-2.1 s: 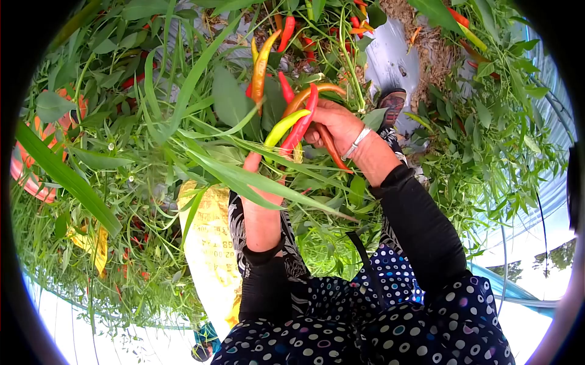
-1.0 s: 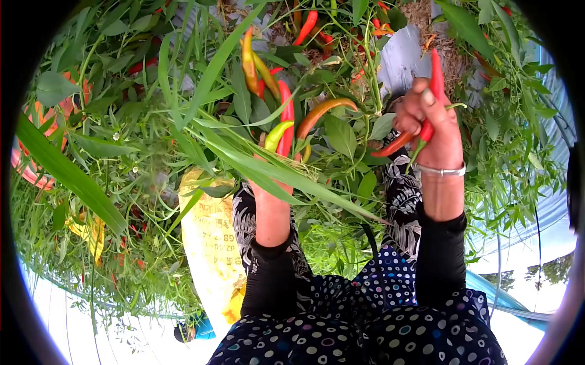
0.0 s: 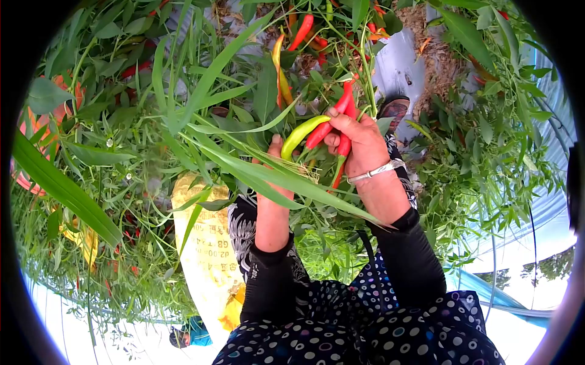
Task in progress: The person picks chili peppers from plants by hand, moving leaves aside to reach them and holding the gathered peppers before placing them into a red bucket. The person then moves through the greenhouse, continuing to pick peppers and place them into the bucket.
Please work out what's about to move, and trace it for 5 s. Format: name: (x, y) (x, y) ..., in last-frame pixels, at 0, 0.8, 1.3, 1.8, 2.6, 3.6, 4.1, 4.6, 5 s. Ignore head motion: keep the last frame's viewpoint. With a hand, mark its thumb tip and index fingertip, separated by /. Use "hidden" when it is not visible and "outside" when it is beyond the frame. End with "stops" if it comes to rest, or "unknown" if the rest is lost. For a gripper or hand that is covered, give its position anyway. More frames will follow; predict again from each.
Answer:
bunch of red chili peppers: (342, 123) (332, 76) (289, 105) (347, 73) hidden hidden hidden hidden hidden
leafy chili branch with mixed peppers: (283, 160) (270, 151) (292, 156) (288, 148) hidden hidden hidden hidden hidden
leafy chili branch with curved stems: hidden hidden hidden hidden hidden hidden hidden (303, 92) (306, 122)
left hand: (269, 136)/(284, 136) (258, 149)/(273, 144) (289, 148)/(283, 138) (276, 150)/(279, 147) (183, 155)/(198, 143) (290, 127)/(296, 111) (287, 119)/(300, 88) (286, 122)/(311, 112) (270, 132)/(309, 103)
right hand: (333, 110)/(332, 113) (320, 66)/(320, 69) (271, 124)/(283, 118) (340, 58)/(339, 59) unknown

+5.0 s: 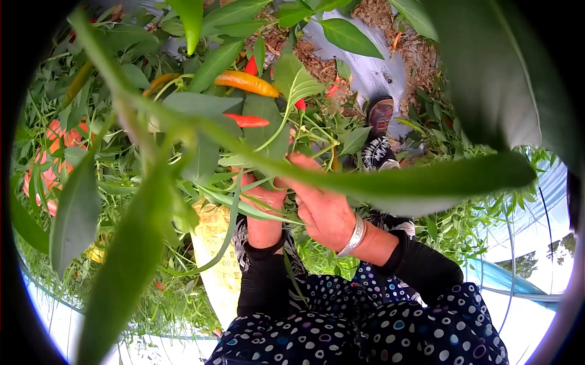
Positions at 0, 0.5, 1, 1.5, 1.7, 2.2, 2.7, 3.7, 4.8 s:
bunch of red chili peppers: hidden (232, 84) (232, 84) (270, 145) (293, 180) (353, 277) (376, 277) (433, 274) outside
leafy chili branch with curved stems: (261, 146) (255, 168) (258, 194) (252, 232) (249, 226) (237, 213) (257, 233) (288, 195) (335, 201)
left hand: (233, 159)/(263, 130) (243, 160)/(261, 139) (264, 182)/(274, 165) (244, 170)/(262, 147) (237, 170)/(255, 147) (231, 173)/(248, 150) (255, 184)/(271, 161) (272, 186)/(289, 159) (316, 236)/(330, 205)
right hand: (305, 203)/(288, 176) (304, 137)/(299, 129) (284, 253)/(289, 247) (313, 181)/(318, 168) (309, 230)/(315, 216) (303, 293)/(297, 283) (309, 198)/(302, 190) (350, 325)/(336, 290) unknown

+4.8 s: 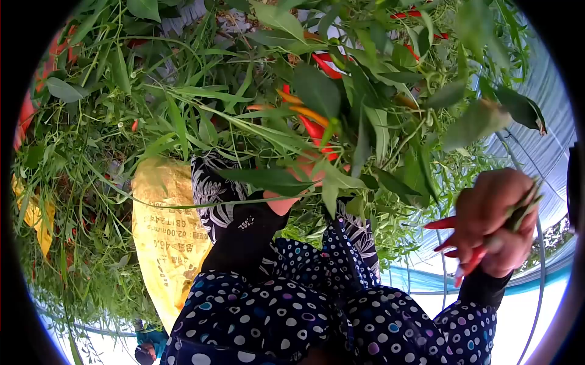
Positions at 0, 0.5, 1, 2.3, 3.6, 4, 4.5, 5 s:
bunch of red chili peppers: (471, 248) (422, 161) hidden hidden hidden hidden hidden hidden
bunch of red chili peppers: hidden (331, 128) (331, 128) (331, 128) (360, 159) (338, 179) (347, 152) (397, 175)
leafy chili branch with curved stems: (329, 146) (361, 150) (345, 145) (329, 84) (359, 151) (352, 163) (355, 172) (351, 173)
left hand: (310, 173)/(320, 152) (354, 163)/(356, 151) (354, 162)/(355, 149) (333, 124)/(331, 122) (359, 193)/(361, 185) (357, 192)/(358, 183) (357, 192)/(353, 184) (350, 192)/(350, 186)
right hand: (485, 235)/(497, 215) (408, 126)/(403, 119) (359, 152)/(360, 141) unknown

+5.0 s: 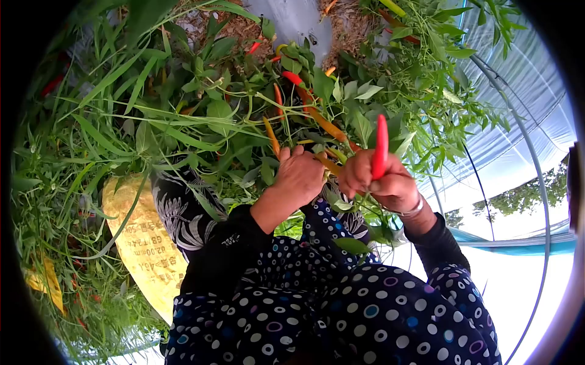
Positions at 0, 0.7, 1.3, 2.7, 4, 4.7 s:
bunch of red chili peppers: (380, 148) (276, 106) (319, 88) (378, 110) (328, 64) (321, 63)
leafy chili branch with curved stems: (322, 149) (306, 146) hidden hidden hidden hidden
chili plant stalk with leaves and peppers: hidden hidden (285, 97) (288, 114) (307, 132) (309, 137)
left hand: (324, 173)/(322, 164) (314, 176)/(312, 158) (290, 125)/(266, 121) (287, 132)/(290, 128) (314, 176)/(321, 171) (318, 186)/(324, 182)
right hand: (371, 192)/(367, 186) (286, 113)/(276, 104) (314, 99)/(313, 99) (374, 129)/(367, 128) (324, 81)/(322, 72) (313, 76)/(314, 71)

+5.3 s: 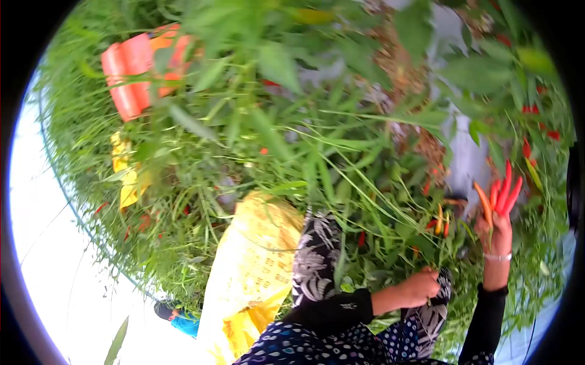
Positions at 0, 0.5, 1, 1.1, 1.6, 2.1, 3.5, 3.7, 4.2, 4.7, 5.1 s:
bunch of red chili peppers: (500, 194) (54, 170) hidden hidden hidden hidden hidden hidden hidden hidden hidden
bunch of orange and red chili peppers: hidden hidden (444, 207) (444, 207) (458, 223) (505, 217) (444, 222) (450, 216) (487, 215) (417, 278) (408, 268)
chili plant stalk with leaves and peppers: (430, 251) (434, 248) (438, 244) (440, 248) (449, 263) (443, 273) (438, 280) (439, 280) (441, 278) (433, 260) (437, 249)
left hand: (424, 298)/(425, 296) (432, 291)/(428, 285) (428, 295)/(433, 291) (428, 302)/(434, 297) (437, 309)/(446, 302) (428, 321)/(435, 317) (427, 328)/(433, 325) (427, 329)/(433, 325) (423, 329)/(431, 323) (418, 323)/(420, 320) (423, 320)/(430, 316)
right hand: (495, 214)/(507, 179) (48, 165)/(59, 150) (461, 194)/(453, 186) (486, 194)/(481, 187) (455, 218)/(461, 207) (499, 215)/(498, 213) (438, 226)/(441, 227) (445, 223)/(446, 222) (487, 212)/(482, 210) (423, 280)/(429, 274) (417, 265)/(423, 255)

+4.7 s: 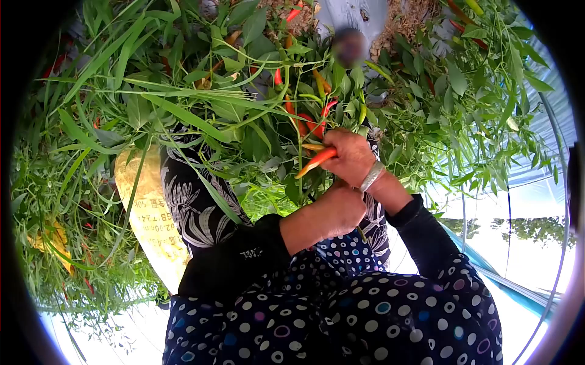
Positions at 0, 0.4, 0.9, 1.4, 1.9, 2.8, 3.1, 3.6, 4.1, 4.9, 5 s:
bunch of orange and red chili peppers: (318, 157) (301, 146) (319, 120) (372, 123) (339, 154) (429, 74) (366, 58) (295, 84) (270, 91) (308, 86) (321, 78)
chili plant stalk with leaves and peppers: (334, 123) (333, 107) (321, 156) (330, 142) (324, 138) (334, 136) (329, 149) (325, 167) (323, 168) (330, 162) (332, 155)
left hand: (349, 214)/(351, 208) (354, 209)/(362, 198) (344, 213)/(345, 206) (344, 204)/(349, 198) (357, 197)/(350, 193) (358, 173)/(344, 177) (354, 203)/(345, 201) (354, 228)/(352, 227) (362, 224)/(353, 225) (362, 219)/(352, 218) (364, 213)/(353, 212)
right hand: (326, 159)/(332, 148) (313, 138)/(314, 122) (316, 135)/(323, 119) (365, 130)/(355, 104) (347, 171)/(337, 125) (422, 77)/(417, 72) (368, 68)/(356, 56) (289, 91)/(292, 87) (273, 105)/(275, 102) (318, 98)/(310, 93) (330, 91)/(321, 84)

